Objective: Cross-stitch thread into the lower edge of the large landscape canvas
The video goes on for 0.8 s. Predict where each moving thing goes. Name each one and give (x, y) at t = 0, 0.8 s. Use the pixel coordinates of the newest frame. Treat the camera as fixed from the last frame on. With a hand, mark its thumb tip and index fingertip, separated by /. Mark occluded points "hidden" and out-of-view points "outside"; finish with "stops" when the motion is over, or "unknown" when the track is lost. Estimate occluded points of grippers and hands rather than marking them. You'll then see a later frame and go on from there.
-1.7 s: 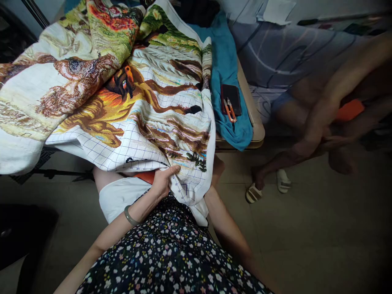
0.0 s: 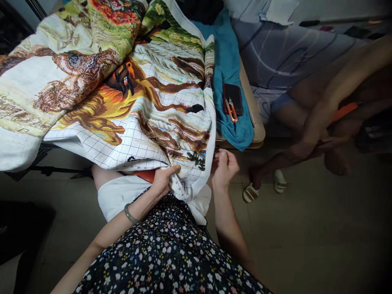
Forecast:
right hand: (220, 152)/(213, 150) (203, 158)/(203, 157)

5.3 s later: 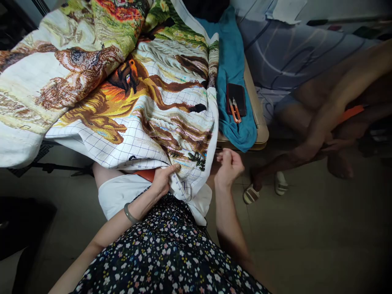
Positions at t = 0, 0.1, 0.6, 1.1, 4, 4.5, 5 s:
needle with pale thread: hidden (210, 155) (192, 166) (186, 166) hidden hidden hidden

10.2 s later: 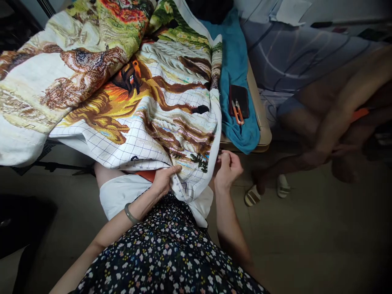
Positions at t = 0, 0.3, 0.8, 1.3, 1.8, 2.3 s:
needle with pale thread: hidden (184, 163) (196, 165) (207, 159) (185, 166) (185, 167)
right hand: (221, 153)/(215, 152) (188, 164)/(184, 166) (201, 158)/(204, 157) (214, 155)/(214, 156) (188, 167)/(185, 169) (188, 167)/(184, 168)

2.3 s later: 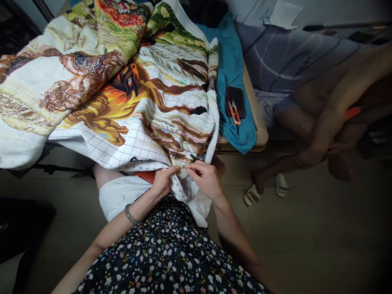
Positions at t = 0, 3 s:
right hand: (188, 168)/(183, 169) (226, 154)/(219, 152)

